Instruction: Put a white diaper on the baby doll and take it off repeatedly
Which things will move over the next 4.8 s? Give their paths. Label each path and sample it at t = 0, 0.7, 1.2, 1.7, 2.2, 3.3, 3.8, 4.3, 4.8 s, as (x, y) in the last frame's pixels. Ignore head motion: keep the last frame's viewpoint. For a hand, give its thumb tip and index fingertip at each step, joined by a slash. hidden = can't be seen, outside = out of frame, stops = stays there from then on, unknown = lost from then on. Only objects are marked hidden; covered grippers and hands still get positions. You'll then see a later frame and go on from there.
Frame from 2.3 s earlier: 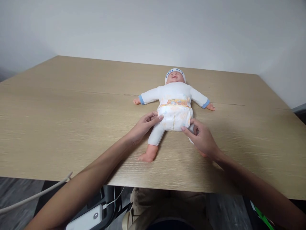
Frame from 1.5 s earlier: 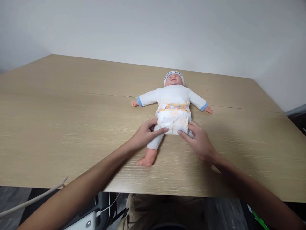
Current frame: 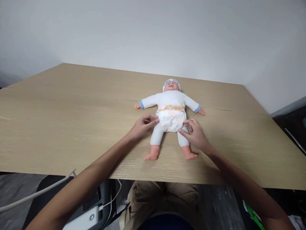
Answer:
baby doll in white outfit: (171, 105) (171, 107) (175, 118) outside outside outside outside outside outside
white diaper: (171, 119) (171, 120) (181, 133) outside outside outside stops
black smartphone: hidden hidden hidden (91, 200) (91, 200) (91, 200) (91, 200) (96, 195) (118, 198)
left hand: (160, 121)/(157, 122) (153, 106)/(147, 100) (160, 126)/(156, 121) outside outside outside unknown
right hand: (179, 130)/(182, 126) (189, 110)/(192, 104) (189, 118)/(189, 111) (200, 215)/(188, 195) (205, 210)/(196, 203) outside outside outside/(120, 227) outside/(122, 194)

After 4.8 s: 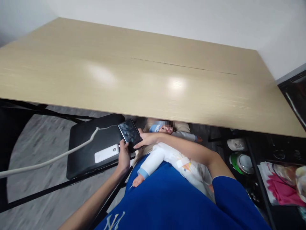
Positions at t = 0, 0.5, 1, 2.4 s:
left hand: (128, 141)/(128, 139) (123, 138)/(126, 135) (121, 138)/(125, 136) (119, 137)/(125, 134)
right hand: (132, 151)/(132, 134) (130, 150)/(132, 130) (129, 149)/(130, 129) (131, 133)/(130, 130)

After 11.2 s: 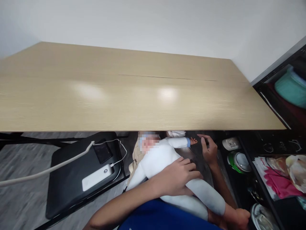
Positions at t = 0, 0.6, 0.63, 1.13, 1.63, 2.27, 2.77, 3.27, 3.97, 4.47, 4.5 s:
baby doll in white outfit: (165, 165) (167, 170) (167, 171) (169, 183) (174, 183) (171, 183) (172, 182) (172, 180) (174, 180) (175, 177) (175, 177)
left hand: (197, 193)/(201, 179) (144, 175)/(140, 164) (144, 176)/(139, 166) (136, 192)/(135, 183) (138, 183)/(136, 173) (127, 164)/(141, 159) unknown
right hand: (200, 138)/(193, 135) (174, 147)/(172, 144) (174, 146)/(171, 144) (184, 150)/(176, 144) (194, 149)/(187, 138) (188, 159)/(181, 148) (189, 159)/(181, 145) (188, 159)/(179, 144) (188, 157)/(183, 142) (191, 157)/(188, 142) (191, 157)/(188, 142)

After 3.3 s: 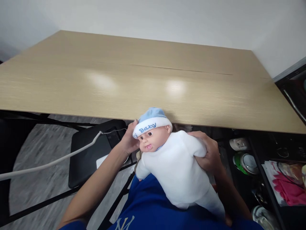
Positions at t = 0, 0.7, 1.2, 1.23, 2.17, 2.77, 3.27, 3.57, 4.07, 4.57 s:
baby doll in white outfit: (178, 170) (180, 170) (181, 168) (181, 168) (184, 145) (179, 110) (176, 84) (174, 69) (175, 65) (175, 68)
right hand: (195, 153)/(187, 137) (195, 151)/(191, 135) (198, 151)/(197, 136) (198, 151)/(197, 136) (206, 128)/(206, 114) (202, 106)/(205, 105) (192, 80)/(195, 82) (187, 69)/(193, 71) (188, 66)/(194, 64) (190, 67)/(194, 63)

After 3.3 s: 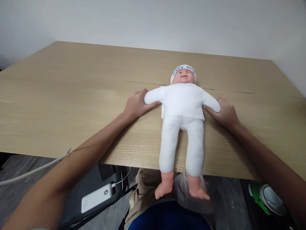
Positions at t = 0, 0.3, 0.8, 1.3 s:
baby doll in white outfit: (183, 107) (180, 87) (182, 81) (182, 84)
left hand: (160, 102)/(149, 97) (161, 85)/(151, 82) (163, 80)/(153, 75) (162, 80)/(153, 76)
right hand: (205, 104)/(208, 104) (198, 88)/(204, 88) (198, 82)/(205, 79) (200, 84)/(204, 78)

